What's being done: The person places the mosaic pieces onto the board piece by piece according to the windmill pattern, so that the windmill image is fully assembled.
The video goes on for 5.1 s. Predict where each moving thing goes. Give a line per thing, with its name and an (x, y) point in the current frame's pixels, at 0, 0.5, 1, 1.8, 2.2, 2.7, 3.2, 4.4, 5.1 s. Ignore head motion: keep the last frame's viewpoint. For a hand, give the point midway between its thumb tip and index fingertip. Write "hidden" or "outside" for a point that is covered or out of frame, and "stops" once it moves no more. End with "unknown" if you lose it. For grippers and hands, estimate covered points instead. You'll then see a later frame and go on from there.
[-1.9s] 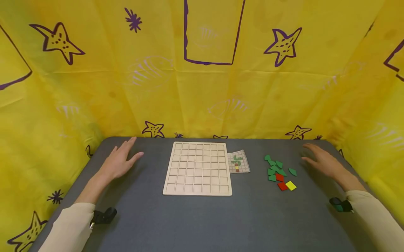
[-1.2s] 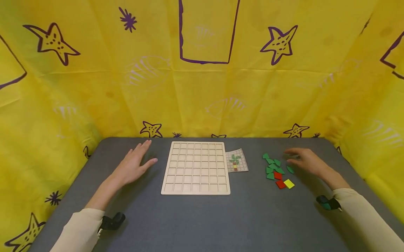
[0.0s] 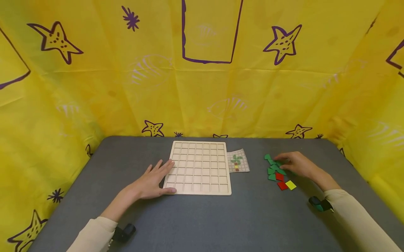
green quarter-circle mosaic piece: (278, 164) (280, 163) (279, 164) (273, 157) (263, 152) (252, 149) (240, 149) (215, 149) (204, 150)
right hand: (277, 166) (277, 165) (280, 162) (274, 155) (263, 151) (251, 148) (239, 147) (213, 148) (202, 147)

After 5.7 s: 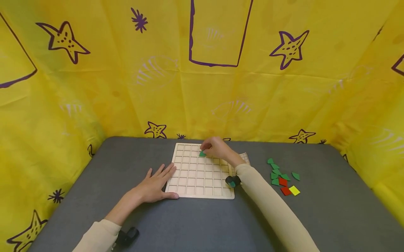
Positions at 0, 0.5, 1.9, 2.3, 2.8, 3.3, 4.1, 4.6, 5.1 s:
right hand: (199, 152) (199, 153) (206, 148) (219, 147) (231, 148) (244, 150) (264, 159) (269, 159) (268, 160)

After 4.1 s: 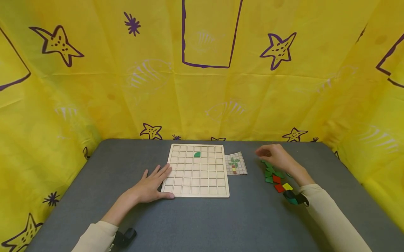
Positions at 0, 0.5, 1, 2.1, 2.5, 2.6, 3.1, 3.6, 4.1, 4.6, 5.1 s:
green quarter-circle mosaic piece: (264, 160) (264, 160) (264, 160) (257, 154) (247, 152) (246, 152) (232, 153) (219, 154) (208, 157) (200, 159) (196, 159)
right hand: (257, 157) (262, 158) (261, 158) (255, 152) (245, 150) (243, 149) (229, 151) (216, 153) (204, 156) (196, 157) (192, 157)

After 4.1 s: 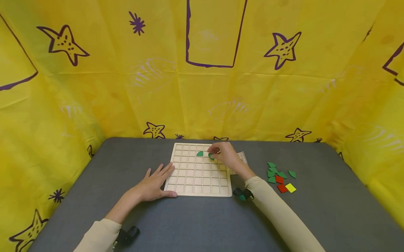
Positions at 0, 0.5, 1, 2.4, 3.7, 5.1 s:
green quarter-circle mosaic piece: (211, 156) (203, 158) stops
right hand: (207, 155) (199, 157) (195, 157) (197, 158) (212, 152) (256, 156)

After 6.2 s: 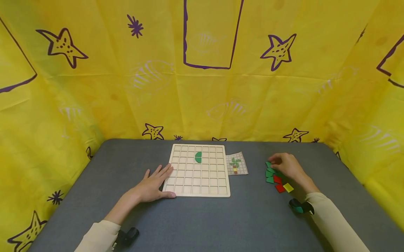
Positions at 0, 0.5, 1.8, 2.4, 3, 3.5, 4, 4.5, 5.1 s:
green leaf-shaped mosaic piece: (269, 165) (267, 165) (254, 159) (237, 159) (223, 159) (213, 160) (207, 160) stops
right hand: (268, 164) (264, 165) (251, 154) (234, 156) (219, 157) (209, 158) (203, 157) stops

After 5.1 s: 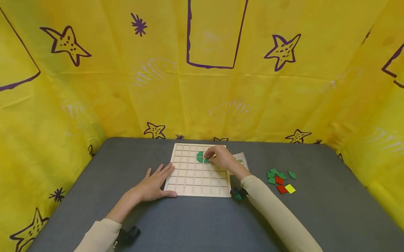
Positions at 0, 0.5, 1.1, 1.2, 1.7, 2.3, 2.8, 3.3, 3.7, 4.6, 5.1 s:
green mosaic piece: (271, 181) (271, 181) (271, 181) (271, 181) (271, 181) (271, 181) (271, 181) (267, 179) (266, 179) (265, 182) (258, 172)
right hand: (204, 160) (211, 159) (229, 160) (232, 160) (251, 163) (265, 178) (268, 182) (263, 182) (263, 180) (263, 180) (255, 170)

